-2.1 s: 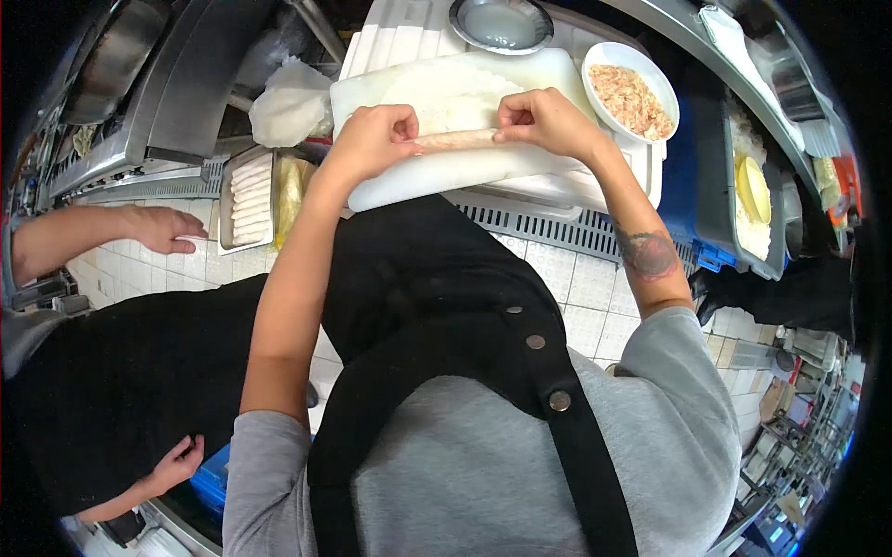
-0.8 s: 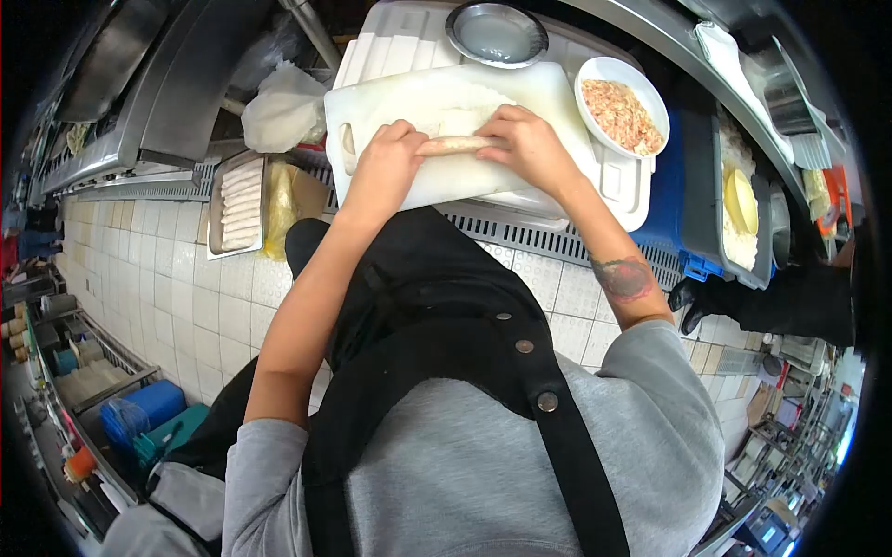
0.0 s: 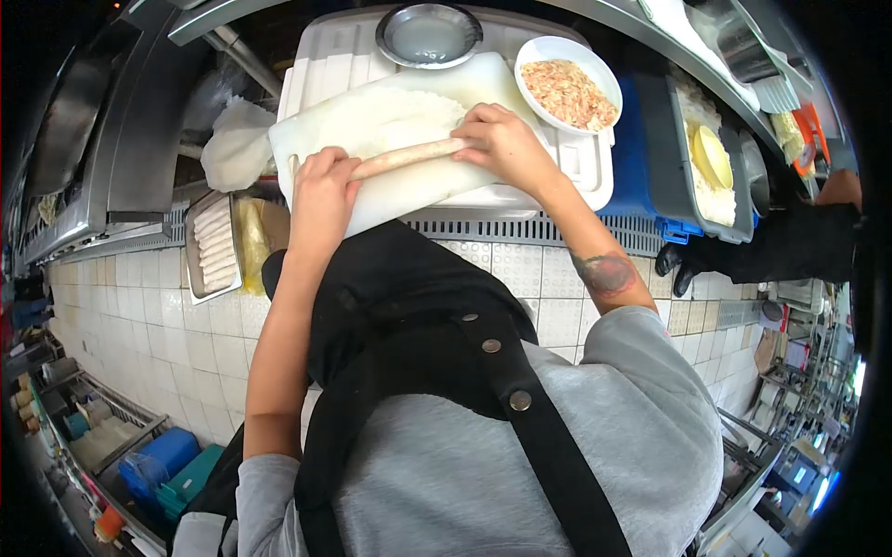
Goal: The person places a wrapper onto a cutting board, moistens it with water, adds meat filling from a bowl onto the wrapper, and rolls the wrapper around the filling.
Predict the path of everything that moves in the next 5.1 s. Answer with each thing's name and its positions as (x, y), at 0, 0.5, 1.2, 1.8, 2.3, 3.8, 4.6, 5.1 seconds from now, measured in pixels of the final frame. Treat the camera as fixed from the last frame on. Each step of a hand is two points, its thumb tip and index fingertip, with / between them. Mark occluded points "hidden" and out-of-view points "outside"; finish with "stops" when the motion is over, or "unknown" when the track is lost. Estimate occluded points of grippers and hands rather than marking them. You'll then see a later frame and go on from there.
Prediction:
meat-filled spring roll wrapper: (407, 155) (397, 158) (400, 158) (387, 160) (390, 147) (380, 130) (367, 119) (355, 111)
left hand: (354, 186)/(358, 160) (351, 188)/(350, 165) (416, 176)/(422, 147) (349, 183)/(349, 158) (336, 165)/(337, 152) (335, 154)/(341, 129) (329, 134)/(328, 119) (323, 118)/(324, 117)
right hand: (457, 159)/(451, 134) (450, 159)/(443, 139) (458, 157)/(454, 133) (454, 160)/(446, 135) (454, 129)/(451, 121) (437, 124)/(428, 108) (421, 115)/(410, 105) (407, 102)/(388, 91)

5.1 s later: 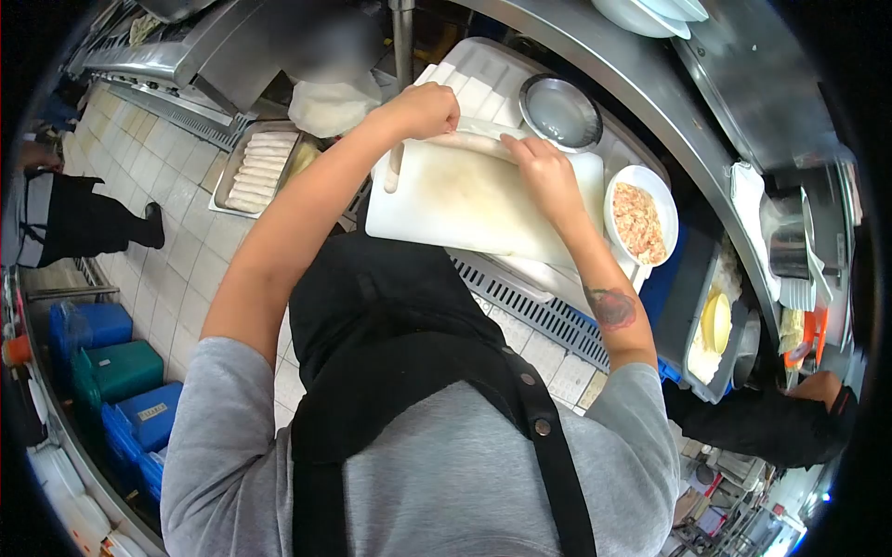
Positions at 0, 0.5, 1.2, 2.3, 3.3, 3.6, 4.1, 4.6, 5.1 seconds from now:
meat-filled spring roll wrapper: (475, 141) (476, 130) (511, 112) (515, 150) (492, 120) (479, 112) (469, 113) (473, 131) (494, 144)
left hand: (445, 128)/(446, 128) (496, 166)/(495, 161) (523, 139)/(521, 119) (549, 177)/(531, 152) (485, 188)/(477, 176) (508, 144)/(485, 145) (502, 128)/(481, 134) (498, 144)/(492, 128) (509, 164)/(511, 139)
right hand: (521, 161)/(512, 143) (513, 151)/(502, 124) (478, 111)/(481, 91) (535, 142)/(517, 127) (550, 117)/(531, 64) (545, 166)/(563, 137) (541, 136)/(563, 109) (475, 137)/(486, 113) (497, 133)/(488, 118)

